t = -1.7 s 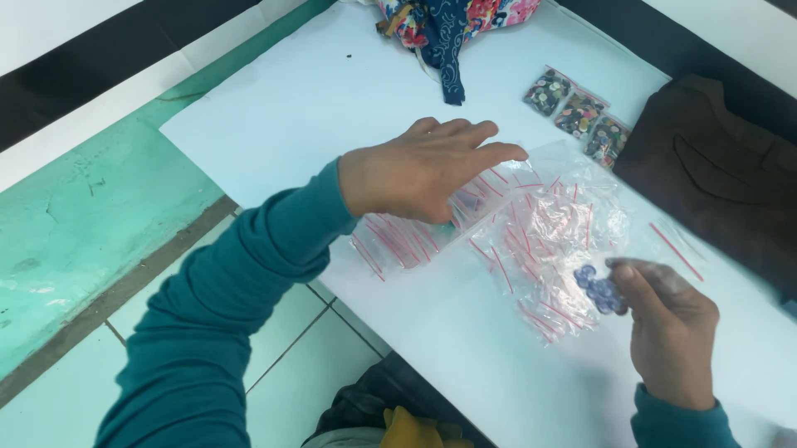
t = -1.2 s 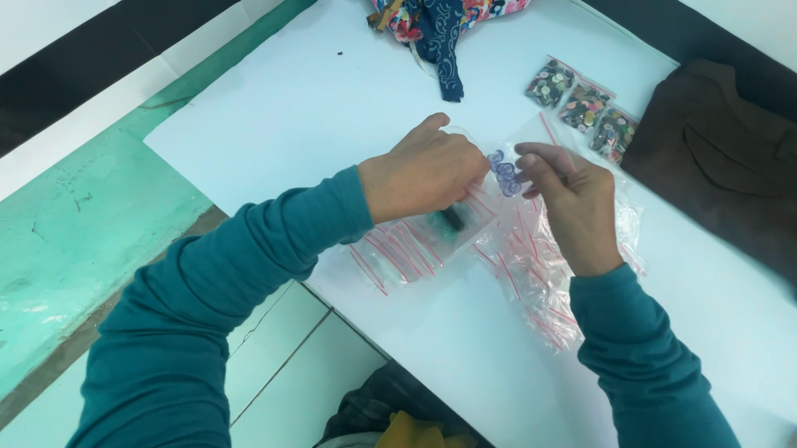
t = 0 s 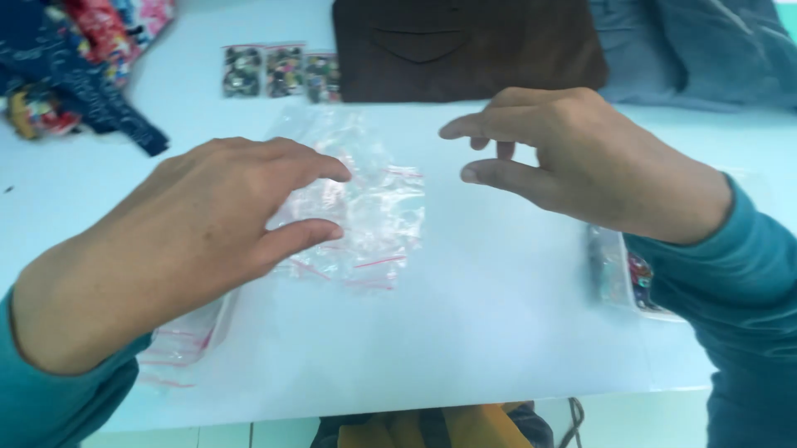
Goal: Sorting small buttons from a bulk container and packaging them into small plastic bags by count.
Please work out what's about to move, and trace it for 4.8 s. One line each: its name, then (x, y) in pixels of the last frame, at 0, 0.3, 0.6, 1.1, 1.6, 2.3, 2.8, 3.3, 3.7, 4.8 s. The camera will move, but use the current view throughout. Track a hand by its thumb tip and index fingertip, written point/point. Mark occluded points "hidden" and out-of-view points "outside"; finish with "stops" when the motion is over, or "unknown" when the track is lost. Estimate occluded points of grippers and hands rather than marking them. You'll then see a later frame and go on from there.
left hand: (332, 231)/(342, 170) (601, 251)/(599, 220) (626, 248)/(627, 249) (637, 250)/(636, 268) (623, 279)/(624, 228) (612, 299)/(616, 256) (676, 252)/(684, 199) (692, 246)/(737, 231) (676, 221)/(713, 225) (669, 249)/(666, 243)
right hand: (469, 177)/(445, 136) (671, 252)/(648, 208) (716, 235)/(725, 182) (714, 269)/(687, 233) (718, 231)/(689, 191) (705, 299)/(689, 224) (715, 244)/(701, 185) (752, 255)/(731, 220) (764, 252)/(742, 234) (702, 258)/(690, 242)

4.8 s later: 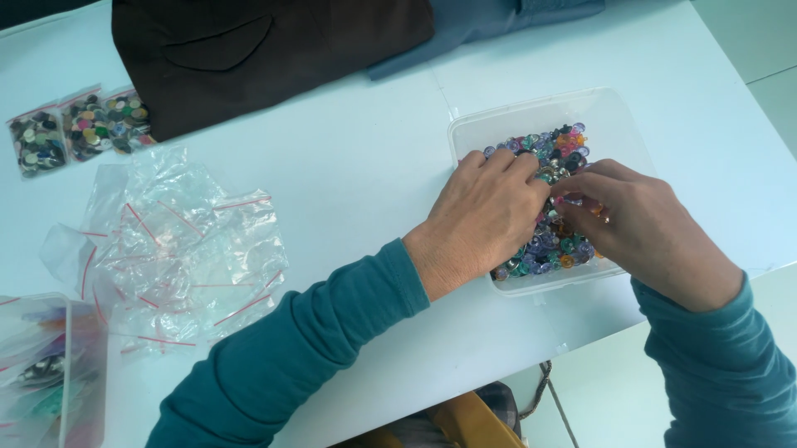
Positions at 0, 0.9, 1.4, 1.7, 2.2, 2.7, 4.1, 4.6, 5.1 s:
pink button: hidden hidden hidden hidden hidden (530, 210) hidden (356, 217) (356, 217)
left hand: (532, 209)/(525, 204) (329, 208)/(324, 200) (339, 188)/(335, 177) (481, 202)/(480, 188) (513, 205)/(510, 208) (483, 184)/(497, 195) (375, 193)/(369, 185) (509, 160)/(525, 175) (475, 161)/(494, 170)
right hand: (566, 210)/(553, 194) (355, 201)/(349, 185) (372, 180)/(363, 156) (510, 187)/(504, 162) (530, 244)/(514, 226) (540, 219)/(535, 204) (387, 248)/(372, 229) (577, 148)/(579, 140) (577, 153)/(580, 170)

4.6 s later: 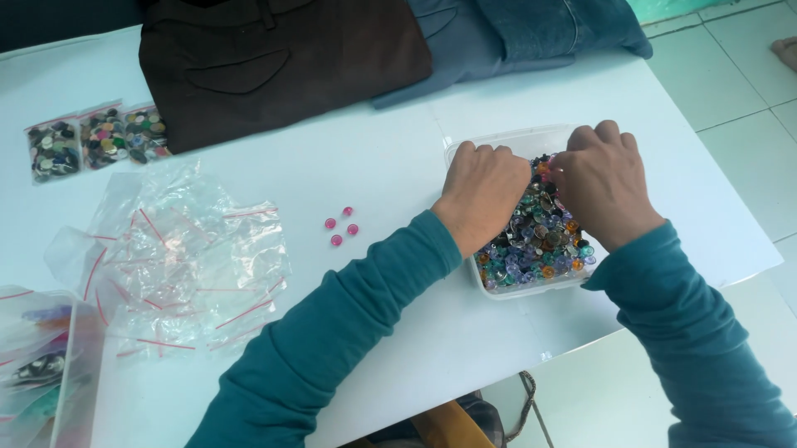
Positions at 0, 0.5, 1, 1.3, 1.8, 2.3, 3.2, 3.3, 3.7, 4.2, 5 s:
pink button: hidden hidden (515, 190) (463, 213) (356, 259) (356, 247) stops
pink button: hidden hidden hidden hidden hidden hidden (571, 206) (573, 204) (573, 220) (577, 216) (514, 218)
left hand: (493, 184)/(506, 197) (463, 184)/(479, 192) (475, 212)/(479, 213) (473, 199)/(480, 202) (356, 256)/(347, 255) (340, 257)/(332, 250) (539, 196)/(548, 197) (549, 197)/(556, 196) (527, 196)/(534, 203) (540, 175)/(546, 181) (486, 209)/(474, 192)
right hand: (551, 176)/(552, 169) (551, 180)/(554, 195) (515, 194)/(523, 186) (504, 209)/(508, 192) (361, 263)/(362, 247) (364, 248)/(366, 240) (587, 214)/(580, 198) (584, 214)/(578, 197) (582, 229)/(573, 218) (583, 229)/(579, 214) (517, 230)/(525, 206)

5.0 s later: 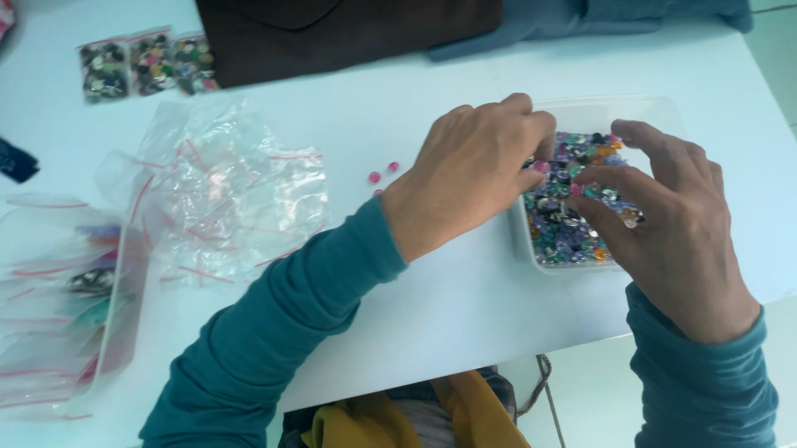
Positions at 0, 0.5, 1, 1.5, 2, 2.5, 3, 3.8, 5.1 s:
pink button: (540, 167) (378, 229) stops
pink button: (575, 190) (400, 229) (395, 228) stops
pink button: hidden hidden hidden hidden hidden hidden (615, 144) (388, 256) (376, 246)
left hand: (544, 177)/(536, 157) (376, 235)/(370, 220) (379, 226)/(374, 207) (587, 178)/(575, 179) (555, 138)/(564, 143) (544, 138)/(550, 160) (543, 138)/(554, 153) (355, 255)/(349, 262) (274, 195)/(253, 164)
right hand: (576, 204)/(590, 178) (403, 234)/(403, 220) (405, 233)/(402, 216) (636, 169)/(638, 162) (604, 185)/(610, 179) (622, 173)/(630, 188) (610, 154)/(620, 148) (394, 256)/(393, 246) (283, 175)/(281, 170)

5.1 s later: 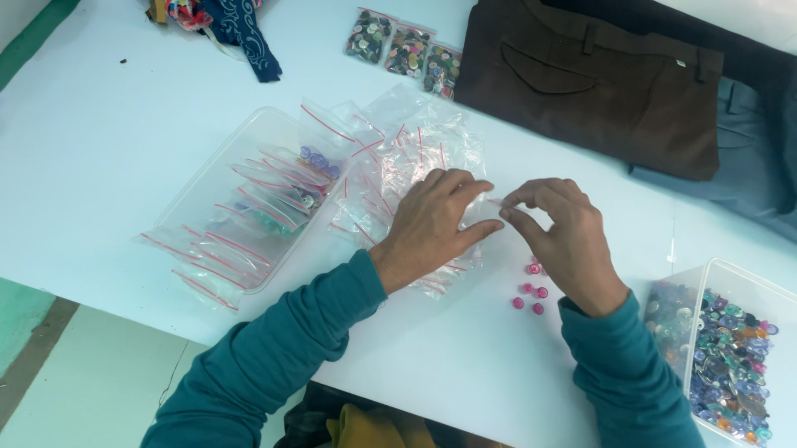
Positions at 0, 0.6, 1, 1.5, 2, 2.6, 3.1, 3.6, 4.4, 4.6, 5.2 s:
small clear zip bag with red seal: (479, 209) (524, 272) (518, 275) (526, 283) (521, 281) stops
pink button: (544, 244) (544, 244) (544, 244) (544, 244) (544, 244) (544, 242) (554, 237) (558, 273) hidden hidden hidden
left hand: (497, 222)/(488, 187) (521, 257)/(505, 265) (509, 255)/(502, 267) (542, 330)/(553, 256) (540, 315)/(554, 261) (537, 314)/(549, 252) (538, 310)/(547, 249) (538, 304)/(547, 245) (538, 306)/(548, 249) stops
right hand: (506, 209)/(507, 204) (535, 292)/(548, 270) (523, 309)/(540, 272) (542, 302)/(546, 303) (585, 295)/(577, 287) (545, 244)/(552, 231) (556, 238)/(557, 229) (564, 281)/(566, 259) (564, 272)/(571, 244) (560, 276)/(558, 250) (569, 263)/(573, 251)

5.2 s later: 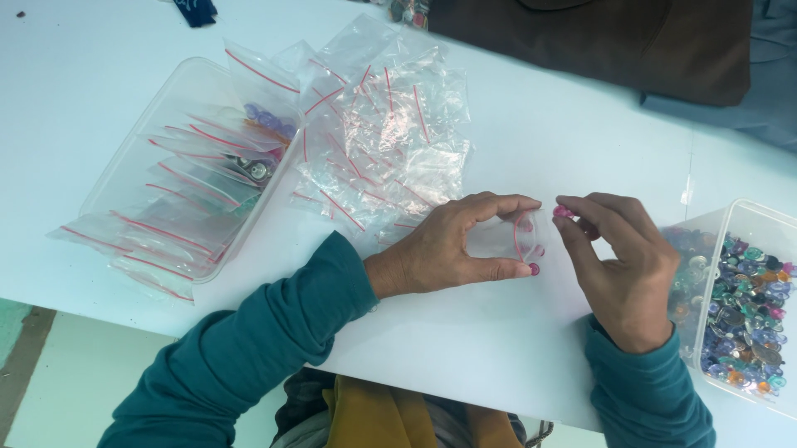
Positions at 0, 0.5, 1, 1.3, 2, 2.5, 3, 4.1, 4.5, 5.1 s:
pink button: (562, 213) (544, 241) hidden hidden hidden hidden hidden hidden hidden hidden
pink button: hidden hidden hidden hidden (552, 217) (548, 238) hidden hidden hidden hidden
pink button: (537, 251) (537, 251) (537, 251) (537, 251) (537, 251) (537, 251) (537, 251) (560, 227) (541, 244) (547, 246)
right hand: (562, 217)/(566, 203) (556, 237)/(549, 227) (547, 243)/(557, 219) (553, 220)/(553, 194) (551, 217)/(547, 200) (550, 246)/(554, 225) (553, 248)/(559, 232) (561, 235)/(564, 218) (548, 248)/(545, 232) (548, 253)/(551, 231)

